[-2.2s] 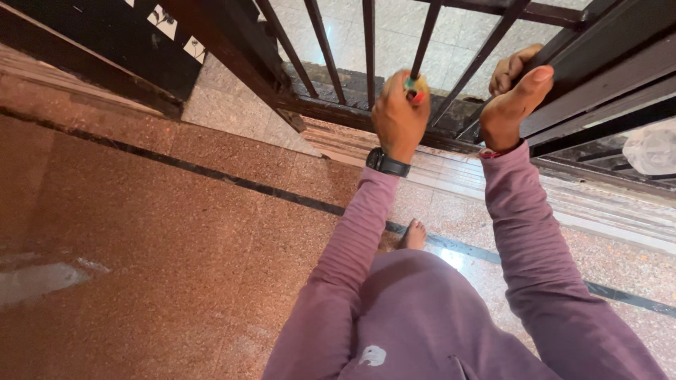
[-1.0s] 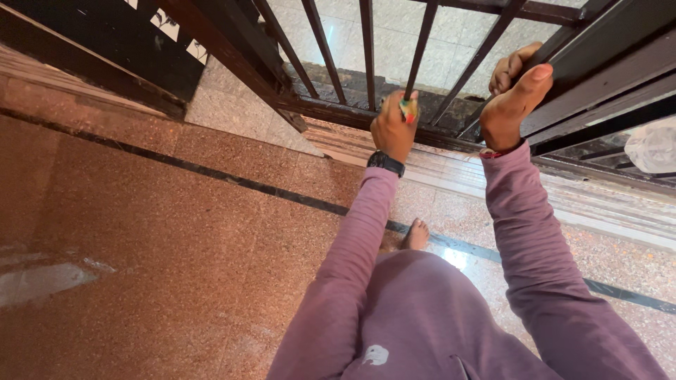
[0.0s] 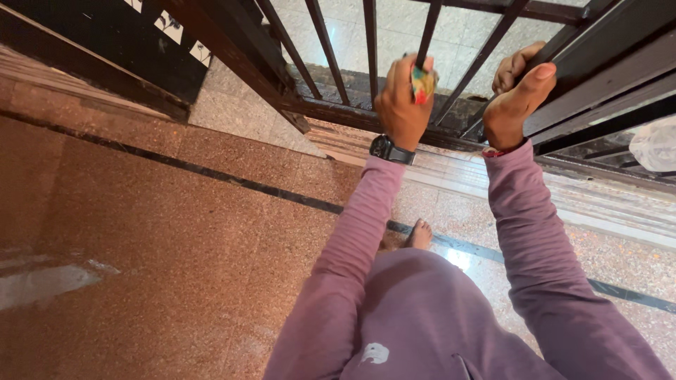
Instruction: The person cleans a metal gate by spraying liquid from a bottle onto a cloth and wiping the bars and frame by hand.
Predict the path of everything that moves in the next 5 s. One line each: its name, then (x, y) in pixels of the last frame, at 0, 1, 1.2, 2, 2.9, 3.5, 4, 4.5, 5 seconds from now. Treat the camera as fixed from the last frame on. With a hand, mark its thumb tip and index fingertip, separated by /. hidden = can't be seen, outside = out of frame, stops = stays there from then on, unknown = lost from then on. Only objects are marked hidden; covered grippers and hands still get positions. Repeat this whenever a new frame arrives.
multicolored cloth: (423, 83) (373, 40) (377, 56) (365, 66) (376, 67) (351, 107) (308, 35) (355, 80) (352, 111)
left hand: (433, 72)/(416, 58) (390, 11)/(384, 25) (385, 31)/(381, 39) (384, 45)/(375, 40) (381, 51)/(366, 39) (361, 120)/(348, 97) (327, 30)/(273, 11) (371, 84)/(341, 57) (361, 119)/(343, 92)
right hand: (555, 74)/(519, 72) (556, 73)/(520, 71) (551, 72)/(514, 72) (547, 76)/(518, 71) (550, 76)/(520, 72) (539, 89)/(509, 79) (578, 101)/(544, 88) (585, 108)/(552, 99) (593, 107)/(559, 96)

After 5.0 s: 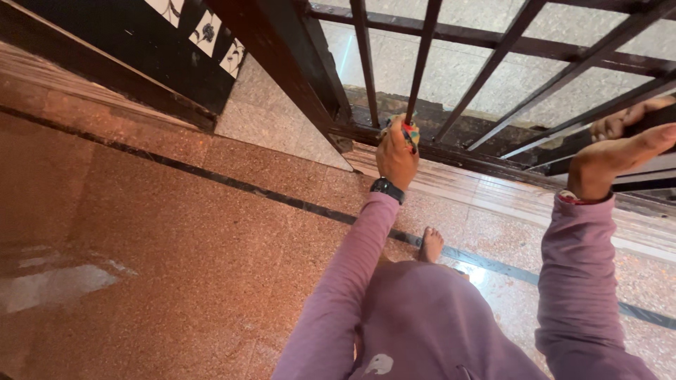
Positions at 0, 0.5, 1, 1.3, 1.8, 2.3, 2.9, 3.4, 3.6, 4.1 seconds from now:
multicolored cloth: (408, 134) (430, 72) (409, 127) (403, 136) (400, 142) (359, 93) (373, 129) (365, 125) (367, 133) (367, 126)
left hand: (415, 142)/(402, 116) (433, 67)/(411, 44) (410, 133)/(399, 112) (406, 146)/(398, 121) (396, 141)/(389, 125) (371, 94)/(351, 66) (374, 141)/(366, 114) (364, 134)/(359, 111) (373, 134)/(365, 115) (365, 130)/(364, 111)
right hand: outside/(632, 126) outside/(632, 120) (667, 136)/(625, 124) (661, 144)/(623, 130) (665, 145)/(622, 134) (669, 143)/(629, 134) (667, 100)/(639, 110) (670, 89)/(641, 87) (675, 94)/(644, 92) outside/(653, 102)

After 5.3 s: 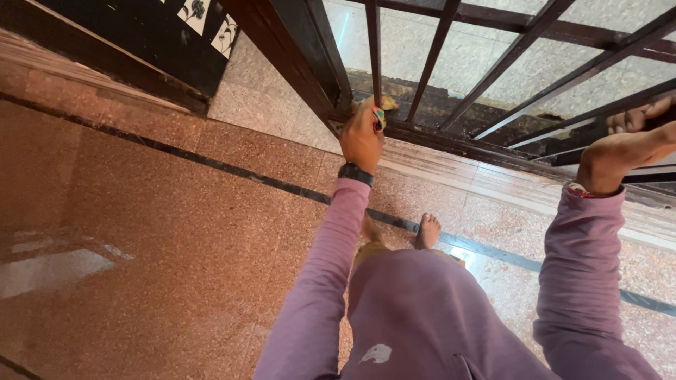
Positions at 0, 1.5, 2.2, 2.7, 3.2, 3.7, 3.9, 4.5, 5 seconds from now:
multicolored cloth: (379, 114) (386, 112) (386, 131) (397, 129) (398, 124) (398, 119) (403, 120) (406, 142) (452, 146)
left hand: (380, 126)/(372, 96) (395, 101)/(385, 96) (391, 139)/(370, 110) (404, 137)/(390, 108) (402, 150)/(398, 110) (403, 145)/(399, 108) (404, 134)/(401, 97) (416, 148)/(409, 123) (436, 143)/(441, 132)
right hand: outside/(650, 121) outside/(665, 80) outside outside/(661, 140) outside/(659, 119) outside/(661, 86) outside/(675, 91) outside (494, 175)/(562, 160)

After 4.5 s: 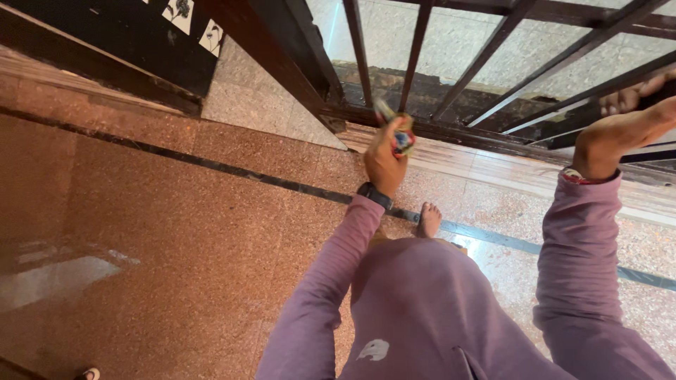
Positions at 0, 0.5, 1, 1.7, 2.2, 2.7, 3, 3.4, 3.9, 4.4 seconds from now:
multicolored cloth: (399, 137) (443, 140) (431, 135) (406, 139) (430, 111) (438, 141) (409, 117) (464, 131) (393, 131) (441, 120)
left hand: (410, 143)/(401, 118) (426, 137)/(431, 126) (411, 102)/(389, 75) (409, 52)/(402, 71) (398, 44)/(388, 68) (380, 42)/(371, 68) (381, 43)/(373, 67) (376, 39)/(368, 65) (374, 39)/(367, 65) (379, 35)/(372, 60)
right hand: outside/(674, 52) (485, 167)/(552, 148) (421, 159)/(427, 139) (413, 151)/(413, 126) (414, 136)/(430, 103) (432, 158)/(445, 128) (391, 136)/(393, 120) (450, 145)/(457, 123) (388, 143)/(394, 123) (436, 123)/(440, 101)

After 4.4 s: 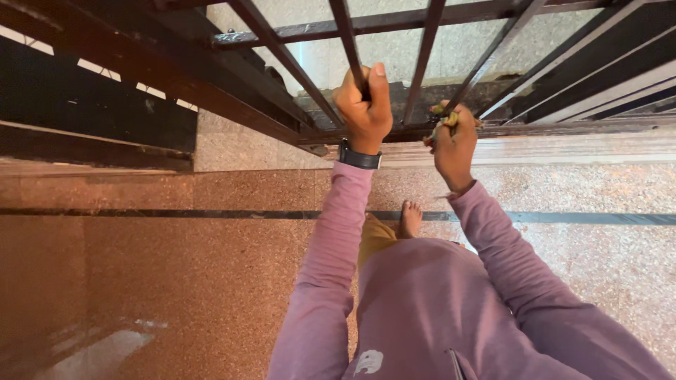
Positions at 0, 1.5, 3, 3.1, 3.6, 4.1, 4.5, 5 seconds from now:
multicolored cloth: (448, 120) (446, 121) (482, 123) (483, 111) (478, 131) (482, 121) (488, 119) (488, 120)
left hand: (378, 65)/(376, 87) (374, 68)/(372, 90) (368, 63)/(366, 89) (368, 65)/(367, 89) (363, 64)/(364, 89) (363, 63)/(364, 86) (359, 67)/(360, 92) (358, 63)/(359, 90)
right hand: (444, 124)/(443, 104) (438, 136)/(445, 112) (475, 129)/(486, 101) (478, 118)/(487, 89) (476, 138)/(494, 114) (480, 130)/(497, 104) (477, 123)/(497, 106) (479, 124)/(500, 101)

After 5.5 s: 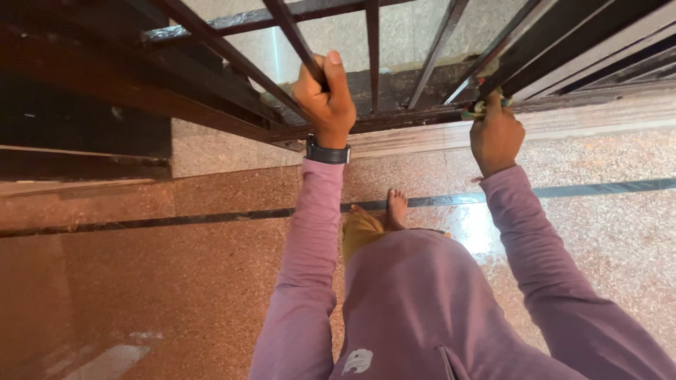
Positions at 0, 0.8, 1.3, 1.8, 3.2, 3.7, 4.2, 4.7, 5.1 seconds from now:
multicolored cloth: (486, 97) (429, 130) (379, 132) hidden (288, 119) (331, 127) (377, 136) (430, 113) (385, 130)
left hand: (330, 54)/(333, 78) (328, 58)/(331, 82) (325, 60)/(330, 80) (332, 57)/(335, 74) (315, 57)/(320, 73) (326, 56)/(328, 74) (323, 59)/(325, 79) (324, 57)/(326, 79) (332, 60)/(334, 80)
right hand: (482, 107)/(489, 87) (423, 136)/(435, 113) (375, 145)/(373, 117) (340, 144)/(340, 136) (281, 139)/(280, 141) (335, 145)/(339, 132) (372, 131)/(374, 123) (428, 120)/(435, 103) (386, 126)/(382, 124)

